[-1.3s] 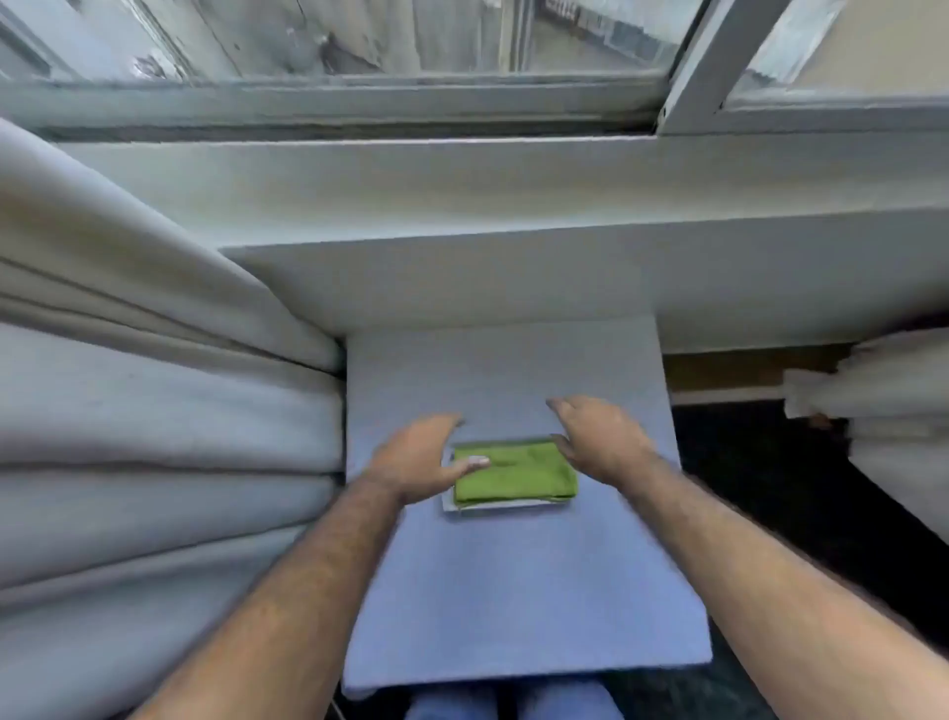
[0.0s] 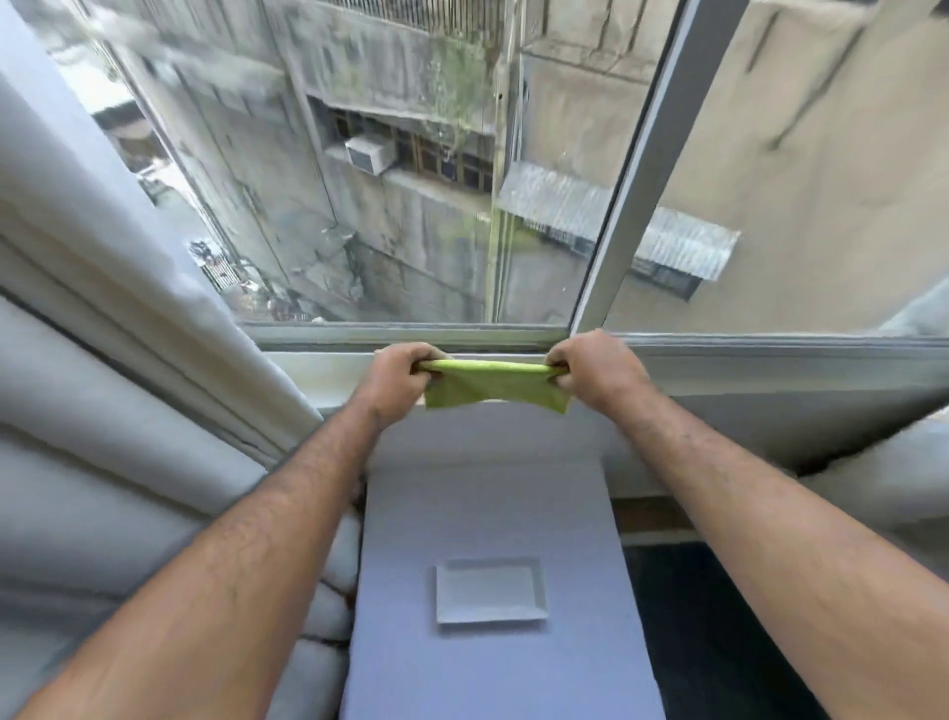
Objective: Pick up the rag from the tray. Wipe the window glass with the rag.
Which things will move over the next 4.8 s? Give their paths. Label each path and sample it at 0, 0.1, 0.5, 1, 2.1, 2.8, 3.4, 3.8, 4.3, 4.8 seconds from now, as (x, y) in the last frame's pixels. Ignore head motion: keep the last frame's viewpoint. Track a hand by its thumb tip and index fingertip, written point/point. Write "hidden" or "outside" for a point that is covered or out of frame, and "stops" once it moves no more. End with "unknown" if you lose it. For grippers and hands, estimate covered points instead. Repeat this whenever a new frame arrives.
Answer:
folded green rag: (495, 382) (495, 316) outside hidden hidden hidden hidden hidden hidden hidden
left hand: (420, 385)/(443, 371) (406, 321)/(431, 303) outside unknown
right hand: (555, 379)/(542, 366) (564, 309)/(555, 296) outside unknown

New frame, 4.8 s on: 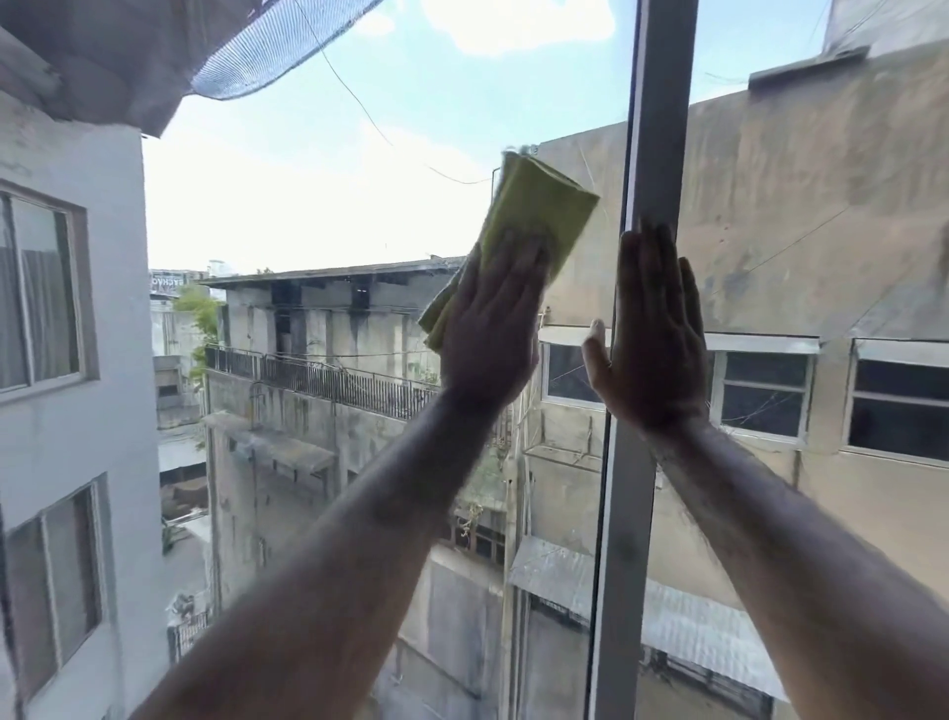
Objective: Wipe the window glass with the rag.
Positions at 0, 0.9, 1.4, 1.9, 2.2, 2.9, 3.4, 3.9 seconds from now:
folded green rag: (510, 255) (347, 276) (265, 314) (247, 282) (397, 319) (430, 320) (443, 339) (458, 373)
left hand: (514, 289)/(538, 239) (365, 307)/(369, 263) (308, 315)/(270, 276) (291, 281)/(257, 239) (403, 351)/(424, 316) (465, 361)/(456, 313) (420, 286)/(459, 221) (432, 343)/(409, 316)
right hand: (606, 321)/(647, 233) (584, 305)/(649, 231) (587, 306)/(648, 233) (586, 306)/(646, 233) (589, 304)/(646, 232) (589, 304)/(648, 234) (592, 320)/(644, 242) (481, 440)/(509, 374)

